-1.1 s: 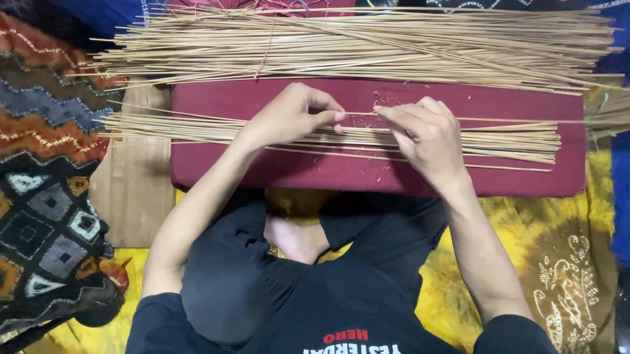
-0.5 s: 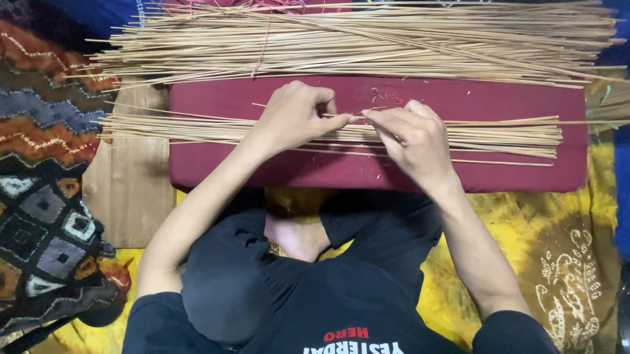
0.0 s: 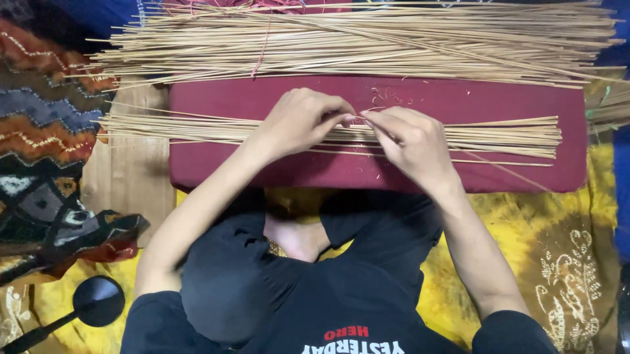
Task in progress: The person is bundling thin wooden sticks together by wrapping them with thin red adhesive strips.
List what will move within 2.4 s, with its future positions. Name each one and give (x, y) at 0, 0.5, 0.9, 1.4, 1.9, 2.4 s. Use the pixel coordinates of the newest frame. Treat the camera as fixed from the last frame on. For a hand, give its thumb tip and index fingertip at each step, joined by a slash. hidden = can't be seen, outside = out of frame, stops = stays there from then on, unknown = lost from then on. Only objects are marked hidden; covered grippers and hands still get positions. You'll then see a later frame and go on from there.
left hand: (344, 118)/(350, 119) (334, 116)/(338, 116) (330, 112)/(334, 111) (335, 120)/(339, 118) (335, 125)/(336, 128) (332, 118)/(332, 124)
right hand: (373, 122)/(365, 119) (377, 124)/(369, 120) (380, 124)/(369, 122) (368, 128)/(360, 128) (365, 128)/(358, 130) (385, 127)/(371, 122)

